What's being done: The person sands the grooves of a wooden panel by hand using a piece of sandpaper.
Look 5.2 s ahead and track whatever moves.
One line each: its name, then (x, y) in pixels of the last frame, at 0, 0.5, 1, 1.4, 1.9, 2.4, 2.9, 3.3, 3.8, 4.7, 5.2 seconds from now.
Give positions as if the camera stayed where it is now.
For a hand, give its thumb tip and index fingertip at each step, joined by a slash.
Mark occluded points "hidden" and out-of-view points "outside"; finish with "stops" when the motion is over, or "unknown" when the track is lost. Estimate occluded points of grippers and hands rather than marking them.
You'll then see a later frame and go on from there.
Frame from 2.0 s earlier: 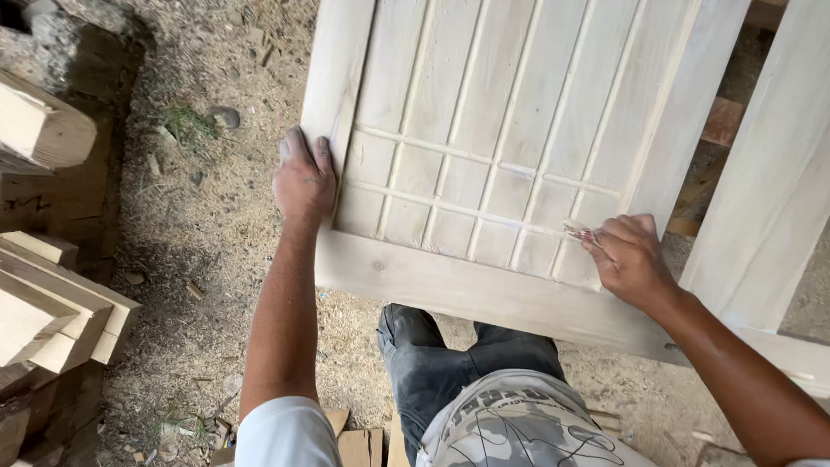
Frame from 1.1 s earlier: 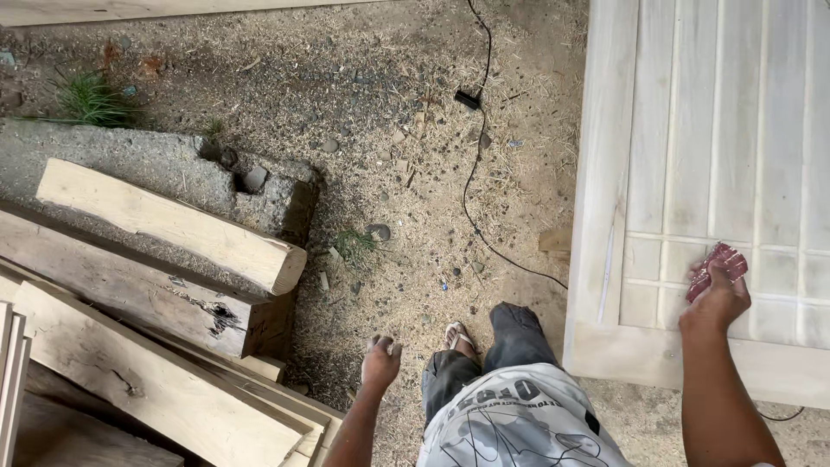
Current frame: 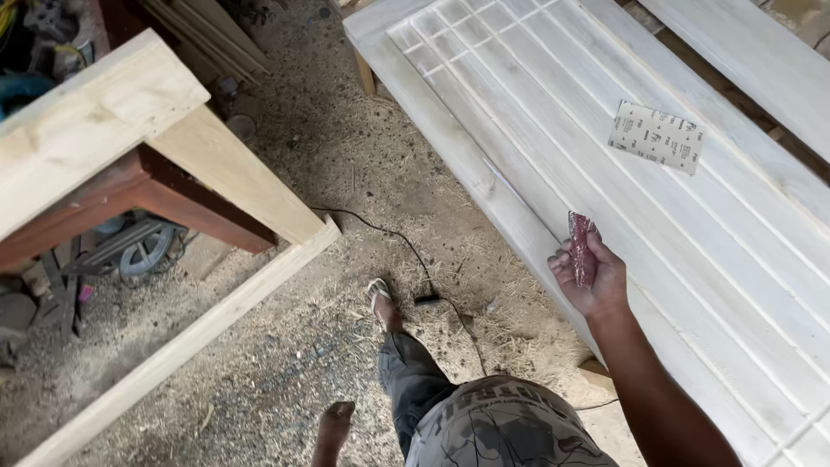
folded red sandpaper: (582, 250) (450, 143) (426, 27) (487, 1) (510, 8) (528, 11) outside (551, 2) (532, 13) (545, 6) outside
left hand: (358, 395)/(353, 396) (368, 143)/(378, 139) (414, 29)/(421, 35) outside outside outside outside outside outside stops
right hand: (593, 233)/(580, 229) (458, 133)/(450, 132) (419, 21)/(419, 26) (481, 0)/(481, 5) (503, 11)/(509, 8) (517, 15)/(527, 11) (539, 6)/(545, 2) (542, 9)/(548, 5) (509, 23)/(520, 21) (523, 14)/(534, 12) (520, 12)/(534, 8)

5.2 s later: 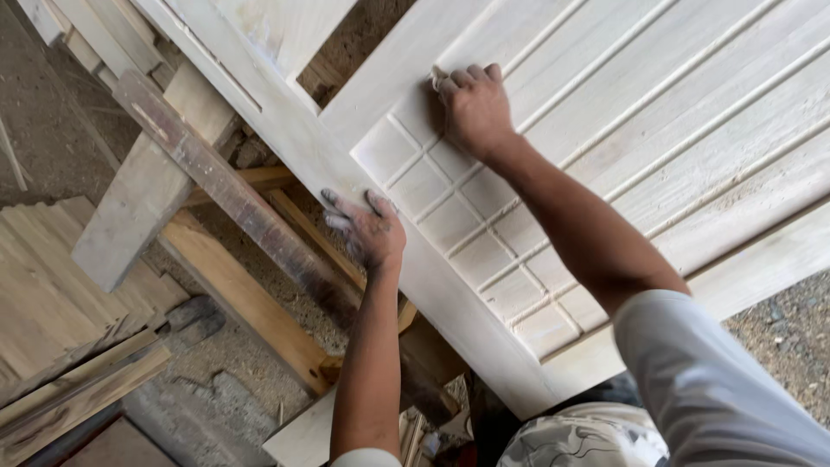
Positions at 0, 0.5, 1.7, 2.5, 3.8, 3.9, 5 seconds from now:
folded red sandpaper: (440, 80) (454, 90) (576, 241) (521, 186) (467, 118) (553, 218) (587, 250)
left hand: (371, 192)/(318, 192) (364, 179)/(310, 183) (360, 191)/(323, 176) (359, 196)/(318, 182) (361, 191)/(326, 177) stops
right hand: (468, 144)/(458, 118) (481, 131)/(468, 110) (578, 244)/(566, 231) (528, 206)/(522, 176) (480, 137)/(469, 116) (549, 219)/(539, 200) (591, 259)/(581, 249)

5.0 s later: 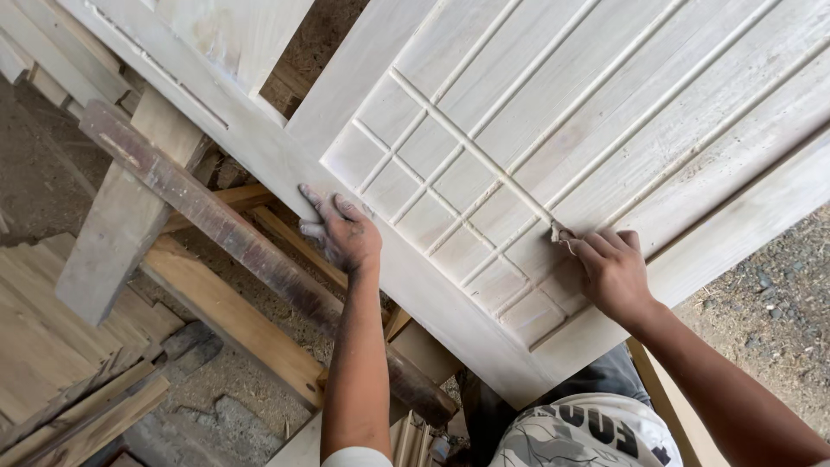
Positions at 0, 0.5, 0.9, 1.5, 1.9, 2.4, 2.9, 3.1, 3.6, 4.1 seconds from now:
folded red sandpaper: (563, 236) (524, 202) (529, 216) (682, 263) (712, 228) (670, 250) (618, 248) (611, 248) (606, 243) (517, 197)
left hand: (338, 197)/(299, 187) (345, 196)/(308, 186) (338, 197)/(298, 187) (464, 200)/(467, 174) (486, 204)/(497, 185) (481, 198)/(495, 177) (473, 195)/(492, 171) (472, 193)/(494, 178) (467, 193)/(489, 177) (418, 176)/(418, 158)
right hand: (568, 244)/(557, 235) (532, 214)/(528, 209) (524, 213)/(524, 209) (672, 274)/(668, 271) (705, 240)/(703, 238) (659, 262)/(661, 258) (610, 260)/(611, 259) (604, 261)/(603, 258) (600, 254)/(599, 252) (516, 206)/(518, 199)

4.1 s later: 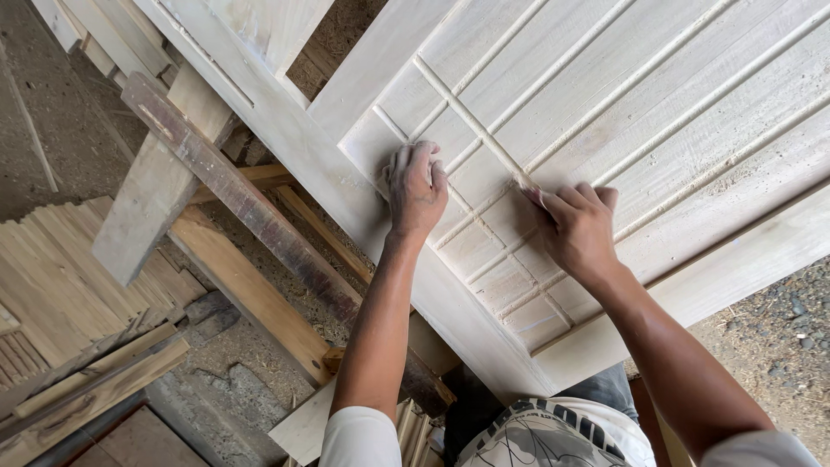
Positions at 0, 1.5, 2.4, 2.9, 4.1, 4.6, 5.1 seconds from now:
folded red sandpaper: (534, 196) (513, 175) (510, 169) (519, 180) (542, 210) (577, 251) (563, 234)
left hand: (436, 166)/(438, 148) (438, 150)/(429, 142) (443, 154)/(434, 146) (439, 150)/(431, 143) (462, 196)/(459, 160) stops
right hand: (533, 205)/(535, 197) (513, 179)/(514, 178) (512, 181)/(511, 171) (526, 190)/(522, 181) (551, 220)/(548, 210) (572, 253)/(567, 244) (553, 230)/(551, 222)

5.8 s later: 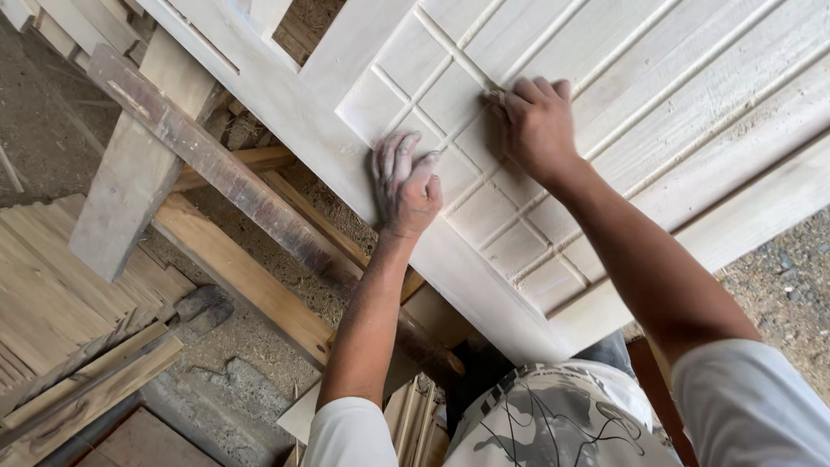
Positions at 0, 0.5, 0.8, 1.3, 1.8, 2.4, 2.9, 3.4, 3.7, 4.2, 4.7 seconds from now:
folded red sandpaper: (497, 99) (486, 182) (527, 226) (491, 187) (418, 99) (471, 166) (493, 188) (479, 163) (485, 180) (527, 226) (531, 230)
left hand: (427, 165)/(435, 157) (412, 177)/(413, 169) (410, 184)/(409, 173) (413, 184)/(411, 173) (414, 183)/(413, 178) (407, 185)/(406, 181) (410, 180)/(410, 178) (413, 177)/(413, 171) (411, 184)/(413, 175) stops
right hand: (507, 103)/(511, 111) (485, 188)/(484, 182) (521, 225)/(518, 223) (492, 199)/(488, 186) (436, 128)/(428, 118) (478, 179)/(466, 162) (485, 181)/(476, 165) (476, 172)/(471, 159) (489, 196)/(482, 178) (527, 233)/(523, 221) (530, 233)/(522, 222)

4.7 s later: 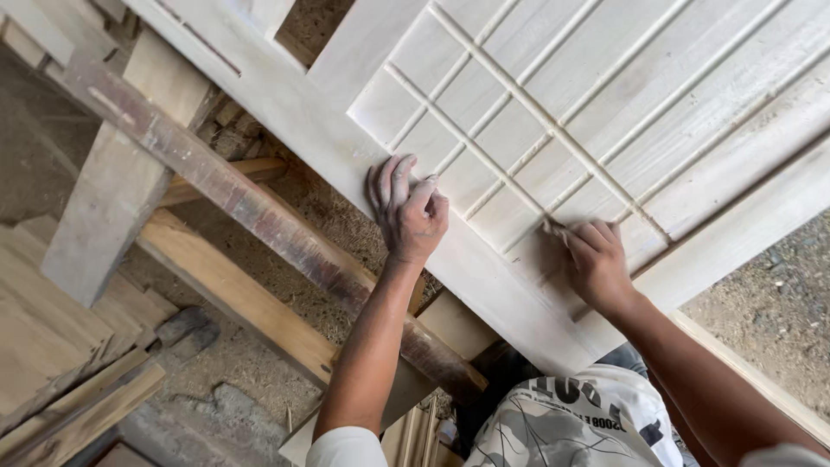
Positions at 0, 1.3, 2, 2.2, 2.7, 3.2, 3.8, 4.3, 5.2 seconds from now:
folded red sandpaper: (555, 230) (528, 199) (458, 128) (538, 228) (565, 295) (490, 260) (571, 250) (596, 277) (606, 280)
left hand: (430, 191)/(433, 182) (432, 189)/(433, 182) (431, 191)/(432, 186) (432, 190)/(434, 194) (566, 301)/(556, 288) (503, 277)/(501, 267) (570, 259)/(575, 259) (585, 272)/(571, 270) (604, 279)/(590, 278)
right hand: (553, 233)/(545, 222) (521, 206)/(519, 201) (472, 135)/(455, 127) (560, 185)/(528, 201) (568, 261)/(541, 258) (594, 288)/(590, 278) (697, 262)/(730, 261) (688, 262)/(718, 261) (683, 263)/(716, 260)

